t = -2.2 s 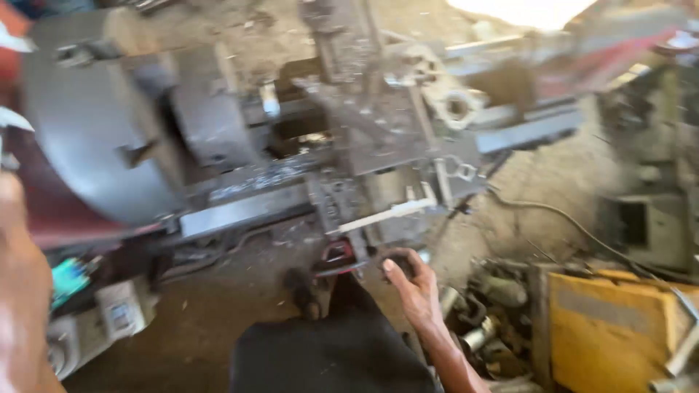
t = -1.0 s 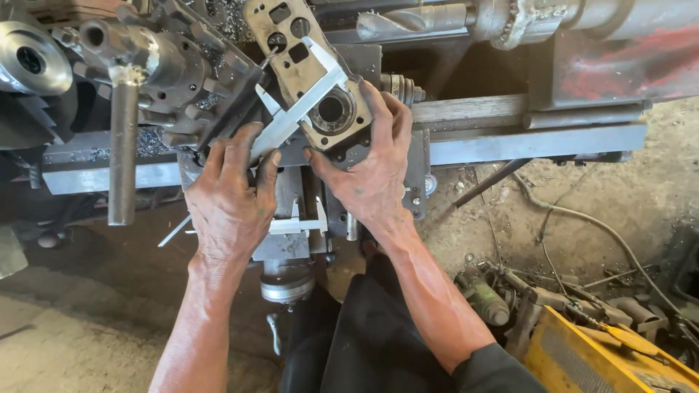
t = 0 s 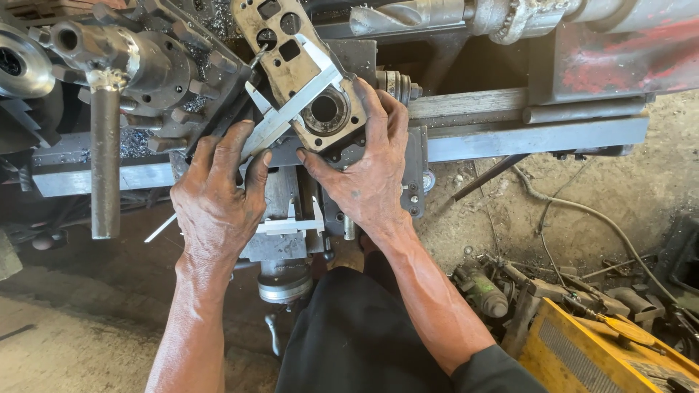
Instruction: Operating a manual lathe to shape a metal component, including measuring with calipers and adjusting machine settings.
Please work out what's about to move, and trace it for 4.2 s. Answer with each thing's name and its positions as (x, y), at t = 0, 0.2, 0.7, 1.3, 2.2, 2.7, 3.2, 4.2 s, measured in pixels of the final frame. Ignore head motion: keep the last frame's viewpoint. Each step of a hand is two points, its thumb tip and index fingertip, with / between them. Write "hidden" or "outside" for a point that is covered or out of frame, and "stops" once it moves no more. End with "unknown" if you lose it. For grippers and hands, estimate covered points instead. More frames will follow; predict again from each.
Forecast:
steel vernier caliper: (280, 119) (280, 119) (281, 120) (269, 215) (241, 212) stops
red and black carriage handwheel: (236, 249) (236, 249) (236, 249) (236, 249) (236, 249) (236, 249) (258, 243) (242, 250)
silver cross-slide dial with crank handle: (285, 286) (285, 286) (285, 286) (285, 286) (285, 286) (278, 286) (268, 283) (259, 287)
left hand: (268, 149)/(246, 123) (268, 149)/(249, 126) (268, 149)/(247, 125) (265, 225)/(266, 203) outside (17, 272)/outside (284, 268)/(283, 272) (273, 273)/(277, 265)
right hand: (303, 151)/(361, 82) (303, 151)/(361, 84) (304, 152)/(360, 83) (347, 250)/(366, 218) unknown

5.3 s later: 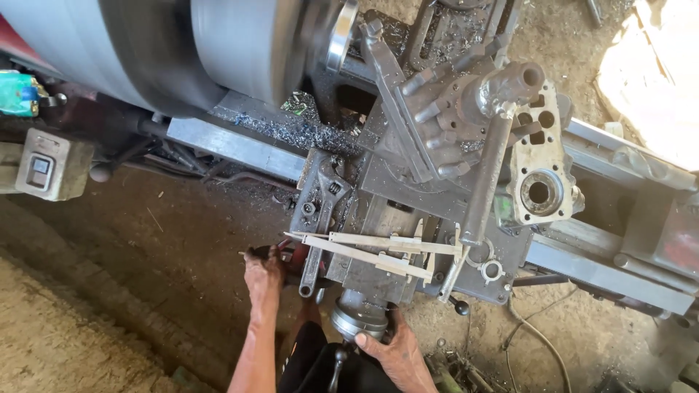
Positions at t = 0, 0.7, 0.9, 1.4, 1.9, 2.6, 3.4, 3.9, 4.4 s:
left hand: (264, 253)/(271, 238) (259, 257)/(264, 254) (263, 275)/(263, 252) (264, 277)/(267, 250) (261, 276)/(269, 249) (262, 256)/(274, 250) (258, 265)/(270, 255) (261, 260)/(271, 259) (270, 244)/(271, 253)

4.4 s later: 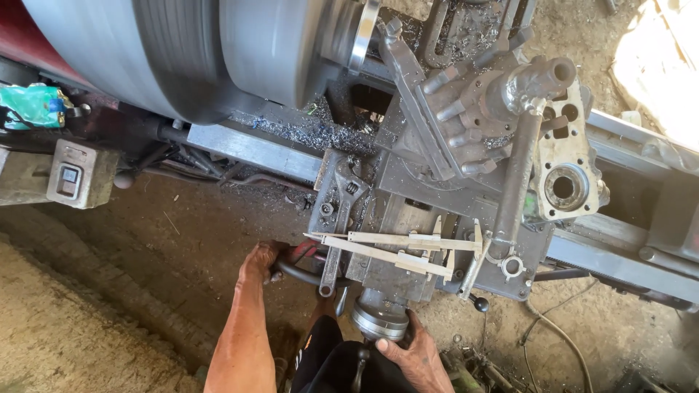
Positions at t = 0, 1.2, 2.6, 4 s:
right hand: (377, 338)/(394, 305) (377, 338)/(394, 305) (369, 343)/(397, 308) (347, 368)/(398, 324)

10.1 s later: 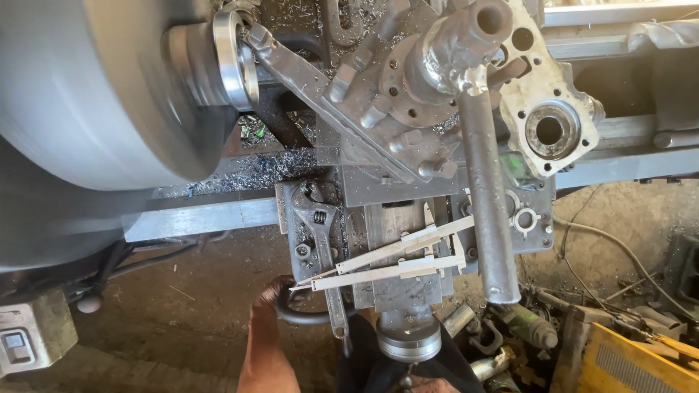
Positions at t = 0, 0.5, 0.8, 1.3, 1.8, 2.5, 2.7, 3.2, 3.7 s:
left hand: (301, 295)/(306, 290) (298, 281)/(301, 287) (300, 279)/(305, 290) (276, 294)/(287, 305) (266, 294)/(290, 287) (306, 324)/(298, 283) (313, 325)/(303, 296) stops

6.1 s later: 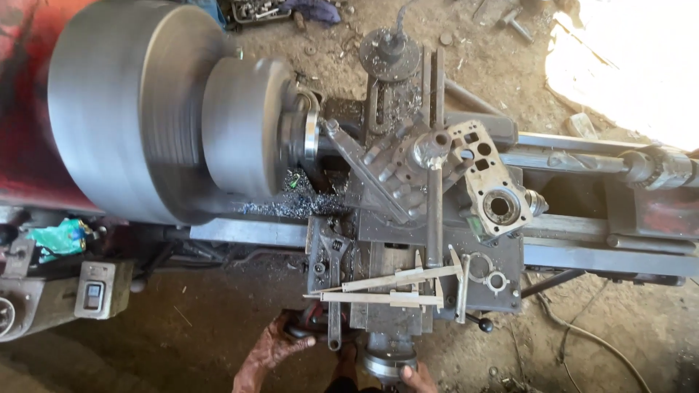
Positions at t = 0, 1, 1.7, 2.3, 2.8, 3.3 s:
left hand: (313, 341)/(307, 317) (316, 342)/(306, 319) (319, 341)/(310, 316) (321, 342)/(313, 319) (324, 343)/(314, 316) (328, 343)/(315, 315)
right hand: (404, 364)/(381, 354) (384, 372)/(394, 355) (390, 372)/(393, 354) (398, 375)/(381, 358) (403, 375)/(382, 352) (408, 373)/(382, 354)

